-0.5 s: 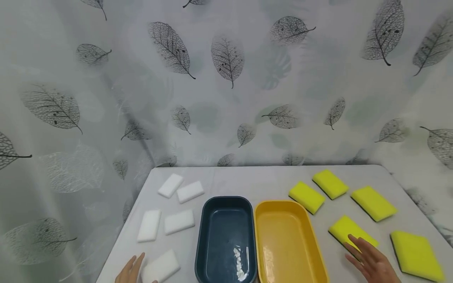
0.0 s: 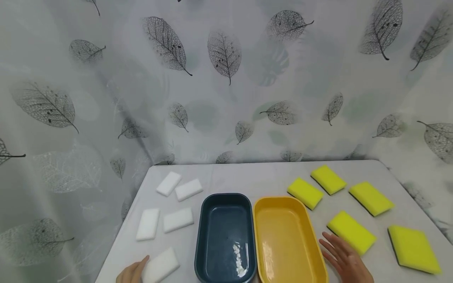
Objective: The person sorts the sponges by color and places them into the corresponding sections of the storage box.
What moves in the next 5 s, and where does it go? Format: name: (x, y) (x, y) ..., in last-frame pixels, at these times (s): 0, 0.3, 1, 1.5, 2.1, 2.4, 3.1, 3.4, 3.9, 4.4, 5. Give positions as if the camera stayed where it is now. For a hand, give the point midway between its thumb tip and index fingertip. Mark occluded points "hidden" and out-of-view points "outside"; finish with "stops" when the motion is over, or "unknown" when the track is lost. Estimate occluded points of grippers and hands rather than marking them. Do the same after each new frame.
white sponge: (161, 266) (160, 265) (164, 252) (174, 239) (213, 232) (232, 231) (263, 233) (273, 237) (281, 247) (289, 247) (295, 256)
right hand: (340, 239) (329, 237) (319, 240) (317, 235) stops

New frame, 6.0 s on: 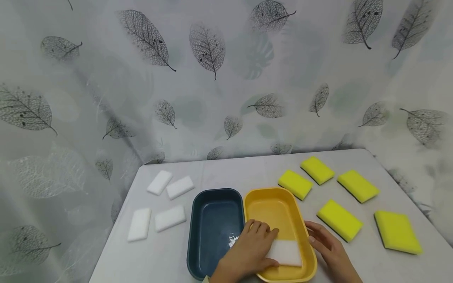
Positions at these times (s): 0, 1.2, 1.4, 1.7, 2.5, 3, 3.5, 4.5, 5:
white sponge: (170, 219) (170, 219) (170, 219) (170, 219) (170, 219) (170, 219) (176, 211) stops
left hand: (281, 249) (242, 212) (233, 204) (221, 200) (190, 206) (185, 209) (185, 211) (183, 213) (181, 210)

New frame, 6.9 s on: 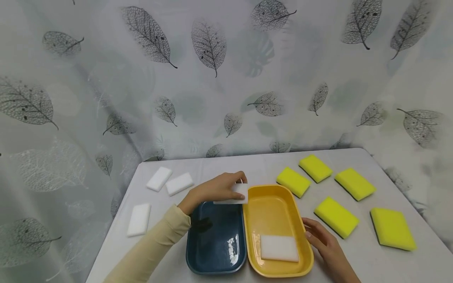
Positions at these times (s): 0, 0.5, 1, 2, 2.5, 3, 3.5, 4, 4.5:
white sponge: (234, 195) (250, 193) (260, 199) (265, 217) (267, 225) (268, 234) stops
left hand: (247, 192) (262, 187) (271, 191) (274, 209) (275, 218) (276, 226) (277, 226) (272, 217) (263, 208)

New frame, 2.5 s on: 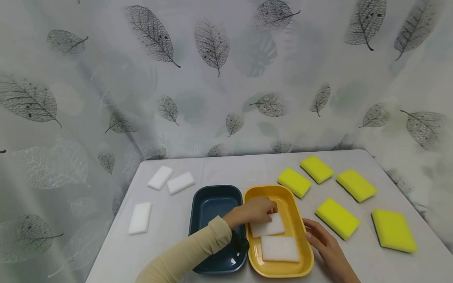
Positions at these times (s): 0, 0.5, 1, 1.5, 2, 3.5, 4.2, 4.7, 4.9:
white sponge: (268, 226) (269, 234) stops
left hand: (276, 218) (277, 226) (278, 226) (274, 217) (265, 208) (198, 173) (181, 169) (174, 171) (174, 172)

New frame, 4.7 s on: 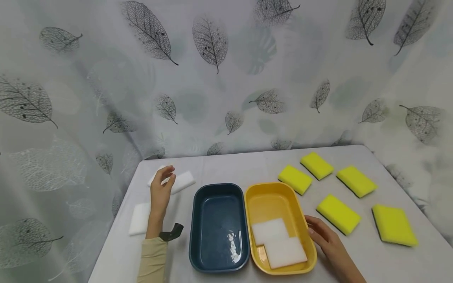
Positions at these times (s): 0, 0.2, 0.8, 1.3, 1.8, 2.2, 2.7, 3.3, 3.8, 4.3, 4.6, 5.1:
white sponge: (182, 182) (182, 182) (182, 182) (184, 182) (183, 182) (184, 182) (184, 183) (182, 179) (184, 176) (193, 177) (203, 180) (215, 184)
left hand: (174, 171) (174, 172) (174, 178) (174, 183) (176, 185) (177, 185) (178, 184) (176, 181) (177, 178) (184, 179) (194, 179) (204, 180)

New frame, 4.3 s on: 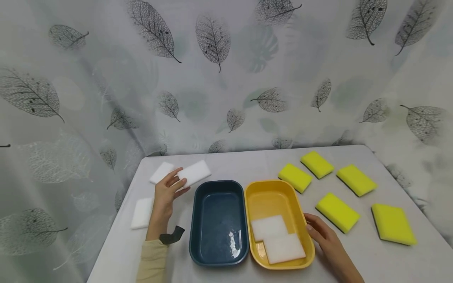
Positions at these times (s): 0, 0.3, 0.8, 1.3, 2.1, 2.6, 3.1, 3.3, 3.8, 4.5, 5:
white sponge: (194, 173) (204, 175) (215, 179) (226, 181) (241, 185) (251, 187) (262, 194) (266, 196) (270, 194) (267, 203) (268, 206)
left hand: (186, 175) (195, 176) (205, 177) (216, 177) (231, 181) (241, 182) (253, 186) (256, 188) (258, 190) (258, 197) (258, 198)

